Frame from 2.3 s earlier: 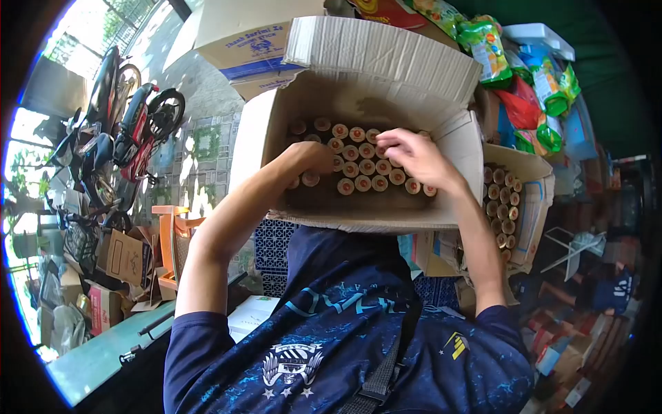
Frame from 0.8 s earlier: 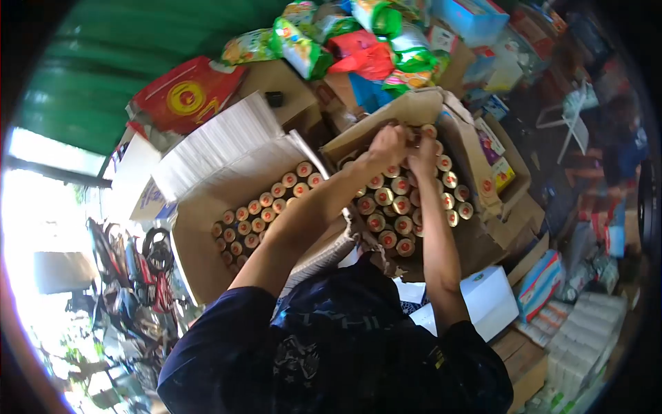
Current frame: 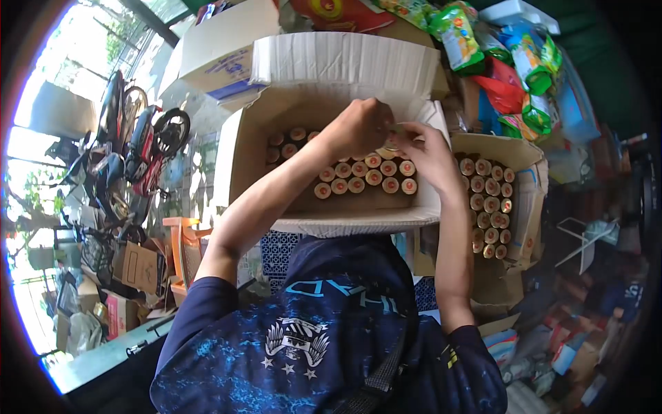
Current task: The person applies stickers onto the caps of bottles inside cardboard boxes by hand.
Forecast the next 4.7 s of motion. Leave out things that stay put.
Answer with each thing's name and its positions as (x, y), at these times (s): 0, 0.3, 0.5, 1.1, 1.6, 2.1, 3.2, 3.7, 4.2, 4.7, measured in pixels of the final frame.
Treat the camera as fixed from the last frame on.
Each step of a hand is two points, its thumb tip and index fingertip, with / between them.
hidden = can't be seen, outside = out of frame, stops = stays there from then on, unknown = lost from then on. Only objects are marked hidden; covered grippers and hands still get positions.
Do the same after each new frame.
bottle with gold cap: (391, 135) (328, 165) (315, 181) (317, 186) (323, 186) (314, 189) hidden (311, 193) stops
left hand: (390, 128)/(390, 123) (321, 162)/(312, 163) (309, 175)/(309, 174) (307, 184)/(305, 178) (308, 182)/(307, 176) (305, 182)/(303, 174) (378, 180)/(387, 171) (472, 210)/(482, 206) (494, 238)/(492, 232) (493, 248)/(500, 235)
right hand: (396, 137)/(395, 130) (320, 163)/(319, 167) (298, 184)/(300, 183) (303, 186)/(303, 179) (306, 187)/(305, 183) (294, 190)/(299, 188) (378, 179)/(384, 162) (485, 221)/(497, 210) (494, 243)/(500, 239) (493, 248)/(497, 247)

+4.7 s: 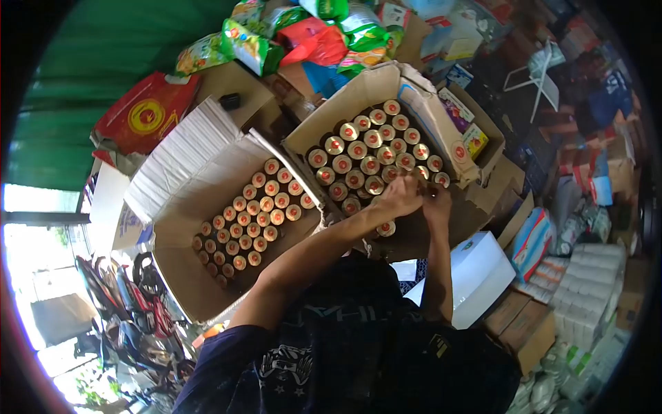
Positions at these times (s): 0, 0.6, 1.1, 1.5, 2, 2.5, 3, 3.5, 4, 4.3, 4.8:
bottle with gold cap: (425, 187) (420, 189) (257, 197) (291, 217) (319, 211) (313, 213) (311, 217) hidden hidden hidden hidden
bottle with gold cap: hidden hidden hidden hidden hidden hidden hidden hidden hidden (418, 172) (435, 155)
left hand: (417, 193)/(416, 174) (405, 200)/(407, 175) (251, 207)/(247, 189) (286, 223)/(286, 215) (305, 222)/(307, 215) (311, 219)/(312, 217) (310, 222)/(313, 220) (286, 218)/(289, 215) (370, 190)/(381, 165) (403, 168)/(407, 149) (416, 160)/(418, 151)
right hand: (423, 190)/(429, 184) (428, 196)/(431, 184) (255, 205)/(259, 190) (280, 210)/(293, 213) (312, 201)/(318, 199) (307, 211)/(310, 206) (302, 220)/(309, 213) (281, 235)/(274, 223) (404, 174)/(414, 166) (407, 176)/(421, 165) (429, 168)/(436, 156)

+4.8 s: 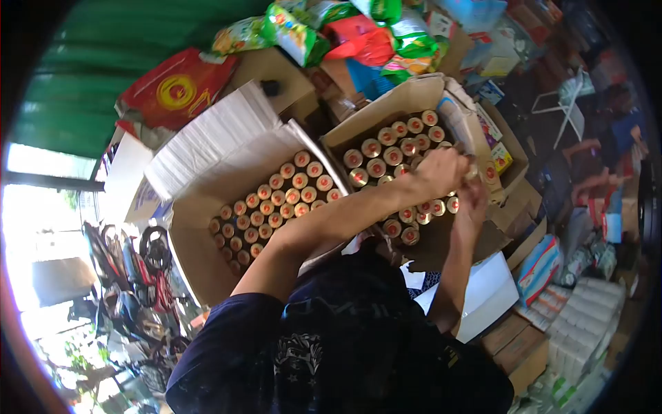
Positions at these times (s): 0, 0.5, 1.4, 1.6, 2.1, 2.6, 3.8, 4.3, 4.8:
bottle with gold cap: (469, 173) (344, 178) (309, 221) (314, 223) (311, 227) stops
bottle with gold cap: hidden hidden hidden hidden hidden hidden hidden (419, 237) (392, 207)
left hand: (451, 175)/(454, 167) (327, 195)/(327, 172) (303, 222)/(304, 219) (313, 219)/(310, 218) (301, 225)/(299, 217) (303, 226)/(300, 223) (413, 247)/(416, 231) (413, 246)/(412, 230) (384, 228)/(386, 205)
right hand: (463, 185)/(471, 174) (348, 195)/(352, 174) (305, 220)/(311, 226) (303, 221)/(311, 226) (310, 228)/(314, 227) (294, 229)/(300, 223) (422, 234)/(418, 229) (421, 238)/(423, 227) (404, 213)/(410, 205)

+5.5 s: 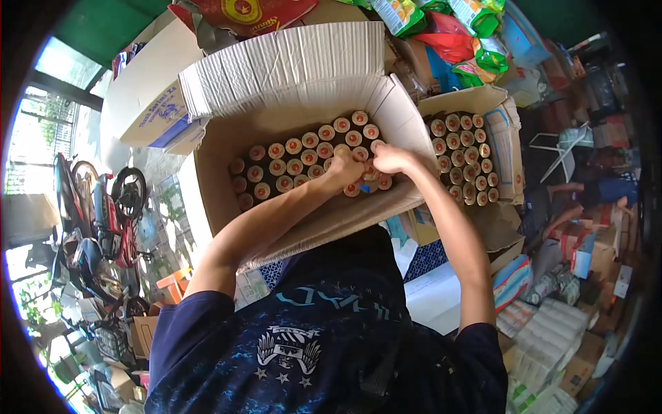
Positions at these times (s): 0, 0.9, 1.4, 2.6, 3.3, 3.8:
bottle with gold cap: (369, 169) (375, 188) (373, 187) stops
left hand: (367, 163)/(366, 166) (375, 187)/(372, 183) (372, 185)/(368, 179) (371, 184)/(367, 177) (461, 131)/(470, 124) (450, 126)/(450, 111)
right hand: (378, 159)/(378, 155) (382, 176)/(373, 180) (386, 176)/(388, 177) (365, 159)/(363, 150) (477, 157)/(476, 150) (457, 127)/(460, 121)

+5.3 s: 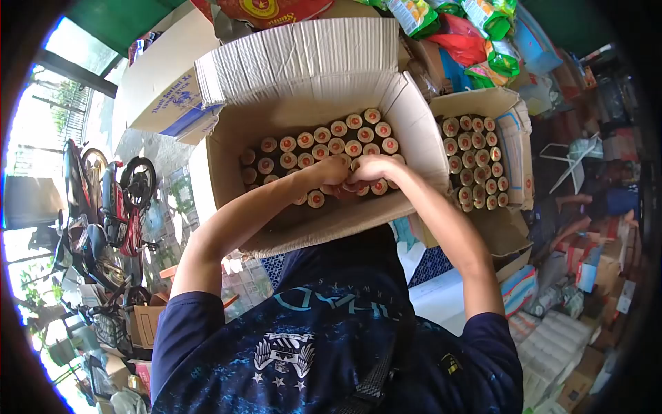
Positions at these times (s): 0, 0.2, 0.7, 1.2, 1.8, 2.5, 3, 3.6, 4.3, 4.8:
bottle with gold cap: (351, 180) (351, 189) (348, 198) (342, 197) stops
bottle with gold cap: hidden hidden hidden hidden hidden hidden (490, 137) (529, 112) (346, 152) (313, 203)
left hand: (350, 171)/(341, 182) (353, 179)/(342, 191) (341, 200)/(336, 197) (336, 192)/(331, 186) (366, 174)/(364, 167) (480, 132)/(481, 126) (475, 142)/(473, 133) (510, 123)/(516, 103) (348, 148)/(342, 151) (316, 199)/(312, 198)
right hand: (348, 184)/(360, 183) (354, 190)/(362, 191) (358, 193)/(354, 190) (357, 178)/(352, 176) (353, 159)/(350, 143) (491, 145)/(494, 140) (483, 145)/(486, 137) (517, 126)/(528, 112) (349, 147)/(350, 148) (315, 204)/(325, 198)

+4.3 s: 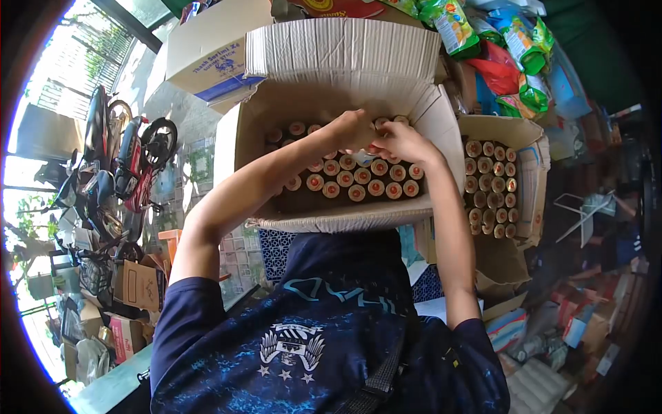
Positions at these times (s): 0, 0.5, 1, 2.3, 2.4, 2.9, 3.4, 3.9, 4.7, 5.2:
bottle with gold cap: (372, 143) (330, 189) (318, 204) (317, 201) (317, 201) (317, 201) (317, 201) (317, 201) (317, 201) hidden
bottle with gold cap: hidden hidden hidden hidden hidden (519, 187) (502, 186) (530, 148) (339, 180) (296, 192)
left hand: (374, 142)/(368, 144) (332, 187)/(328, 186) (317, 205)/(317, 198) (406, 146)/(398, 143) (446, 143)/(438, 139) (507, 183)/(513, 178) (495, 181)/(498, 176) (520, 138)/(518, 132) (337, 180)/(326, 181) (294, 191)/(293, 187)
right hand: (375, 142)/(375, 144) (330, 191)/(340, 189) (313, 206)/(321, 202) (461, 206)/(456, 195) (474, 210)/(472, 201) (514, 208)/(517, 201) (502, 188)/(502, 186) (538, 153)/(538, 144) (339, 180)/(349, 179) (296, 198)/(303, 195)

